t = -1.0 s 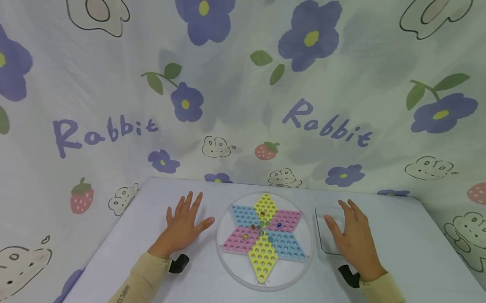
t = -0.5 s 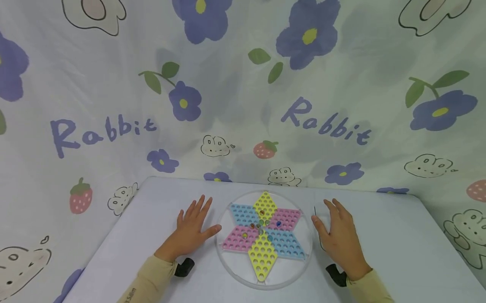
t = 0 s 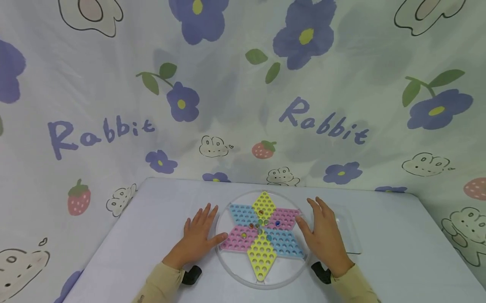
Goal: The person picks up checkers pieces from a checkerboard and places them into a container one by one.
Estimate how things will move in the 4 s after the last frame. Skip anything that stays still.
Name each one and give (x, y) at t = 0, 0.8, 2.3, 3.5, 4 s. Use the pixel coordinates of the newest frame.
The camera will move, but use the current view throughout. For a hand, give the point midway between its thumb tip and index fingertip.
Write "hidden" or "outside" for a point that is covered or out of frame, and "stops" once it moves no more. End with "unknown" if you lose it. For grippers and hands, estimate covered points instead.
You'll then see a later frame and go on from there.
dark blue marble: (277, 223) hidden (277, 221) (277, 219) (281, 214)
right hand: (296, 210) (274, 213) (268, 223) (270, 221) (274, 215)

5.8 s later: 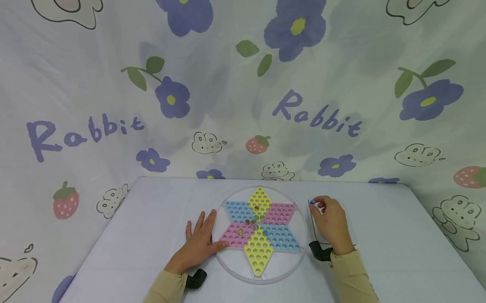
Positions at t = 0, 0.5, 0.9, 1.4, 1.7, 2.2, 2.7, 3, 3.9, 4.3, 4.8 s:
dark blue marble: (312, 203) (314, 205) (313, 207) (322, 215) (327, 221) (337, 231) stops
right hand: (307, 205) (307, 208) (307, 211) (306, 206) (300, 205) (282, 210) (271, 215) (266, 218) (256, 232) (256, 237) (257, 237)

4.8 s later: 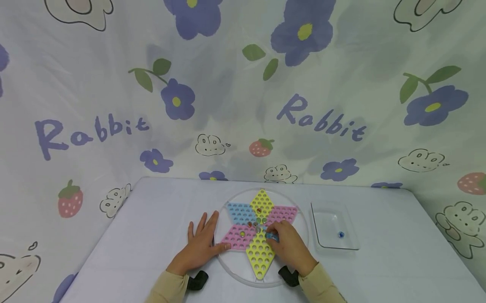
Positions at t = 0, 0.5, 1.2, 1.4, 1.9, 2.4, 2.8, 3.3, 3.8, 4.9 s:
light blue marble: (268, 236) (267, 235) (268, 232) (270, 228) (277, 225) (287, 223) (295, 221) (304, 219) (311, 218) (320, 221)
right hand: (259, 240) (259, 239) (260, 234) (262, 231) (268, 227) (278, 226) (287, 224) (296, 222) (305, 221) (313, 223)

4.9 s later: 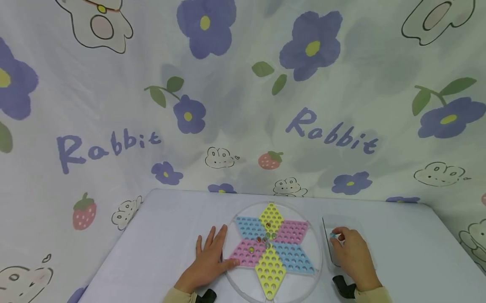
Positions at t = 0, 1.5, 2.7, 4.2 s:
light blue marble: (333, 236) hidden (337, 262) (337, 262)
right hand: (326, 238) (293, 233) (264, 238) (259, 247)

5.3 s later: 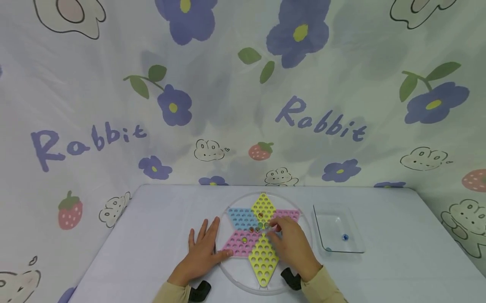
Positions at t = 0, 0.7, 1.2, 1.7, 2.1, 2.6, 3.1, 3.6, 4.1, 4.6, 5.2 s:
pale blue glass marble: (270, 229) (285, 226) (294, 224) (304, 223) (313, 223) (321, 224) (323, 226) (323, 226) hidden hidden hidden
right hand: (261, 232) (275, 229) (286, 227) (297, 226) (305, 225) (314, 225) (316, 228) (316, 230) (314, 225) (304, 221) (285, 221)

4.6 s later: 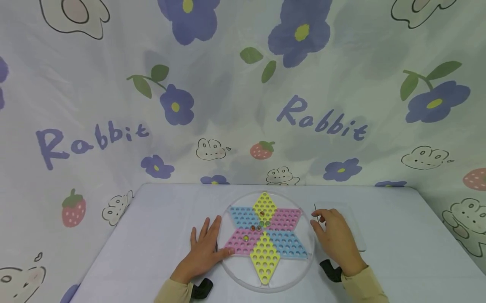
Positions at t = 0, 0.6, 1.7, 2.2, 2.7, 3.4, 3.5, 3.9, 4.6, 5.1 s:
green glass marble: (267, 224) (267, 224) (267, 224) (268, 223) (268, 223) (269, 223) (270, 222) (273, 222) (282, 220) (291, 221)
right hand: (305, 220) (286, 219) (264, 223) (259, 226) (258, 227) (261, 226) (262, 226) (264, 224) (274, 221) (282, 223)

